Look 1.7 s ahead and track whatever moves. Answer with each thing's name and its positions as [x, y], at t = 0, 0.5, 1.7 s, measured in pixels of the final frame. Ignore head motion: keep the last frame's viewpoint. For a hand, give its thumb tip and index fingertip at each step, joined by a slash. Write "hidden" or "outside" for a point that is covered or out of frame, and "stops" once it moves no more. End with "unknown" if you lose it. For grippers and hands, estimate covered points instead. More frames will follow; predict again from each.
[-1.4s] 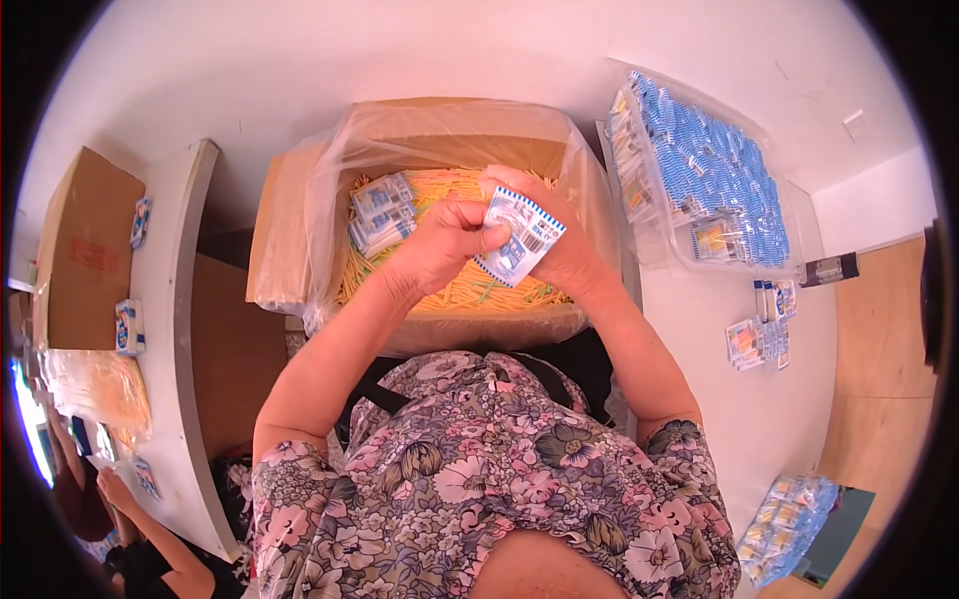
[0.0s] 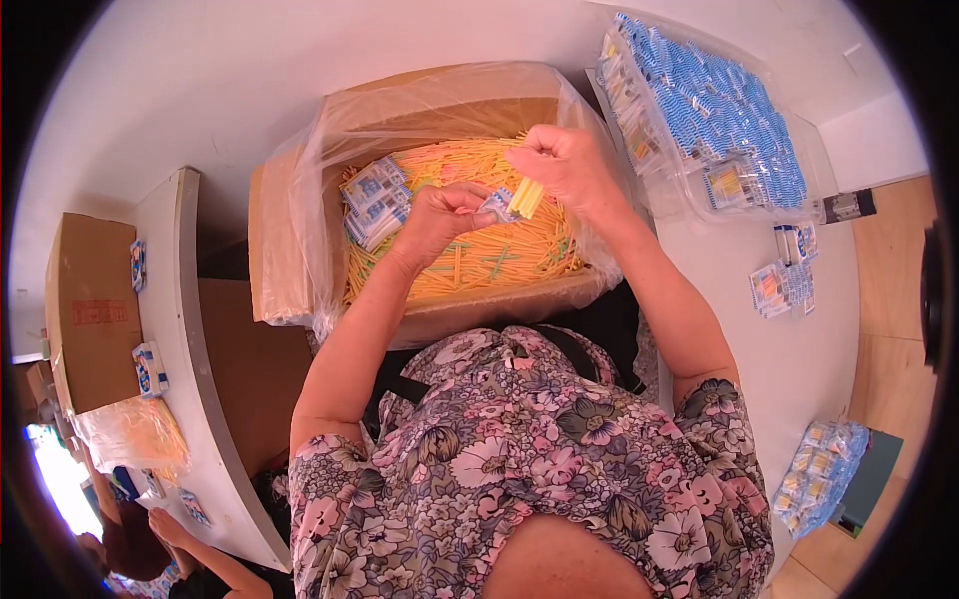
small blue-and-white plastic packet: [499, 205] [496, 206] [797, 283]
left hand: [489, 217]/[495, 207] [488, 220]/[494, 208] [404, 179]/[398, 166]
right hand: [512, 157]/[531, 170] [504, 152]/[527, 162] [786, 278]/[809, 273]

